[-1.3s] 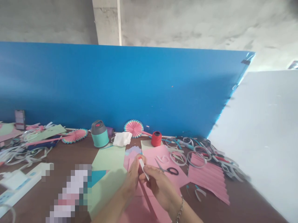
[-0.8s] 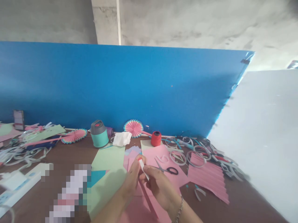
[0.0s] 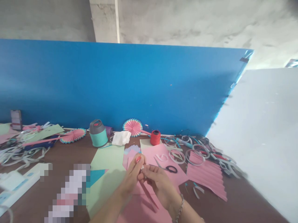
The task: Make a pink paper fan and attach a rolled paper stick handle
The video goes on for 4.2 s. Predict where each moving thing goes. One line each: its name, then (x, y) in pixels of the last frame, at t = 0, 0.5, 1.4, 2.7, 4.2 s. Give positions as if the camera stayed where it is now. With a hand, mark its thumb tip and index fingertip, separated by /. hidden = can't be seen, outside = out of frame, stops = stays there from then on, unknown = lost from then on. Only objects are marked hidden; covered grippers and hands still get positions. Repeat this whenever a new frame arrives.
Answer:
pink pleated paper fan: (141, 166) (141, 166) (132, 160) (134, 160) (126, 160)
white tape backing strip: (143, 168) (143, 168) (135, 160) (136, 162) (126, 161)
left hand: (143, 158)/(144, 166) (142, 158)/(145, 165) (130, 149)/(134, 155) (133, 150)/(135, 156) (122, 146)/(126, 154)
right hand: (142, 169)/(140, 176) (141, 171)/(143, 170) (140, 162)/(144, 168) (143, 170)/(143, 173) (137, 174)/(138, 180)

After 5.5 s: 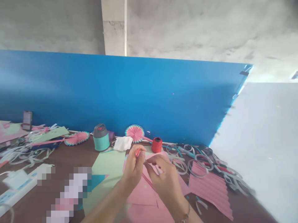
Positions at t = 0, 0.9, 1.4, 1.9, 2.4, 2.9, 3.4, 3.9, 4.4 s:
pink pleated paper fan: (139, 156) (145, 158) (144, 159) stops
left hand: (143, 152)/(145, 154) (147, 152)/(149, 155) (144, 150)/(148, 157) (146, 150)/(148, 158) (145, 150)/(147, 157) (149, 151)/(148, 159) (145, 150)/(147, 158) stops
right hand: (149, 165)/(146, 166) (153, 167)/(153, 168) (149, 168)/(151, 169) (151, 169)/(152, 171) (151, 168)/(151, 170) (152, 167)/(155, 170) (151, 168)/(152, 171) (149, 169)/(151, 174) (149, 169)/(151, 175)

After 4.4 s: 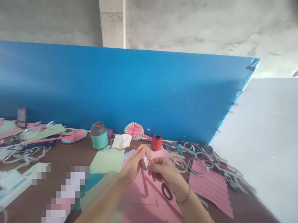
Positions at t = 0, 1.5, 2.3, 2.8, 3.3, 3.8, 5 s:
pink pleated paper fan: (144, 159) (144, 159) (144, 161) (145, 163) (146, 164) (142, 159) (151, 162)
white tape backing strip: (146, 161) (146, 163) (146, 164) (145, 162) (143, 161) (141, 160) (153, 162)
left hand: (145, 148)/(147, 157) (146, 149)/(148, 159) (148, 148)/(148, 157) (148, 148)/(148, 158) (149, 150)/(147, 161) (141, 143)/(143, 151) (153, 158)/(150, 165)
right hand: (148, 168)/(151, 174) (148, 170)/(151, 174) (148, 169)/(152, 174) (149, 170)/(153, 175) (148, 172)/(154, 178) (144, 171)/(146, 178) (153, 165)/(157, 169)

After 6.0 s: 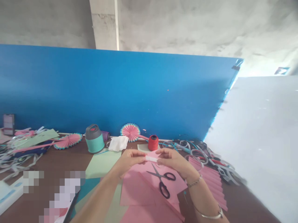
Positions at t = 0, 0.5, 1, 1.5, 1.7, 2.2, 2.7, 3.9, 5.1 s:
right hand: (158, 160)/(155, 153) (151, 156)/(150, 160) (150, 155)/(151, 162) (152, 156)/(152, 162) (152, 156)/(150, 160) (152, 158)/(150, 162) stops

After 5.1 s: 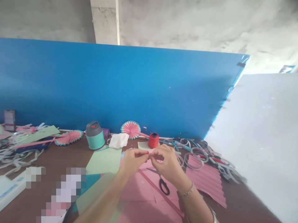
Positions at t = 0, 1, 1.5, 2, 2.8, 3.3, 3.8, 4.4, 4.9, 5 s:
pink pleated paper fan: (150, 152) (151, 152) (151, 152) (151, 152) (144, 143) (141, 142) (144, 143) (151, 152) stops
rolled pink paper stick: (161, 192) (161, 192) (161, 192) (161, 192) (161, 192) (161, 192) (159, 176) hidden hidden hidden
left hand: (149, 156)/(151, 156) (150, 157)/(152, 157) (149, 157)/(152, 157) (150, 155)/(151, 156) (137, 144)/(138, 143) (135, 142)/(135, 141) (137, 144)/(138, 142) (147, 154)/(150, 152) stops
right hand: (153, 157)/(153, 161) (155, 157)/(154, 161) (154, 158)/(153, 161) (154, 156)/(155, 161) (187, 140)/(184, 142) (148, 174)/(147, 173) (149, 169)/(144, 172) (157, 153)/(155, 157) (159, 153)/(157, 160) (159, 154)/(157, 159)

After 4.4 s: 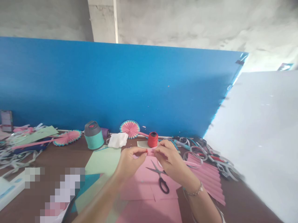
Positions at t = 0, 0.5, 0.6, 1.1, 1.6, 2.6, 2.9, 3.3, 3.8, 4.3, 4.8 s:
pink pleated paper fan: (150, 151) (151, 151) (151, 151) (151, 152) (150, 152) (151, 150) (152, 158) (150, 158) (151, 158) (147, 153) (155, 162)
rolled pink paper stick: hidden hidden hidden hidden hidden hidden hidden hidden hidden (165, 156) (175, 148)
left hand: (146, 153)/(149, 151) (148, 154)/(150, 153) (148, 154)/(150, 153) (147, 155)/(150, 153) (148, 154)/(148, 154) (142, 150)/(145, 149) (146, 159)/(150, 159) (145, 158)/(147, 145) (148, 158)/(150, 158) (144, 153)/(146, 148) (149, 158)/(151, 158)
right hand: (157, 152)/(154, 157) (158, 152)/(156, 159) (158, 153)/(157, 158) (160, 154)/(157, 160) (156, 154)/(156, 160) (150, 158)/(154, 137) (151, 164)/(152, 154) (153, 159)/(157, 165) (155, 162)/(156, 163) (161, 154)/(156, 155) (180, 149)/(171, 148)

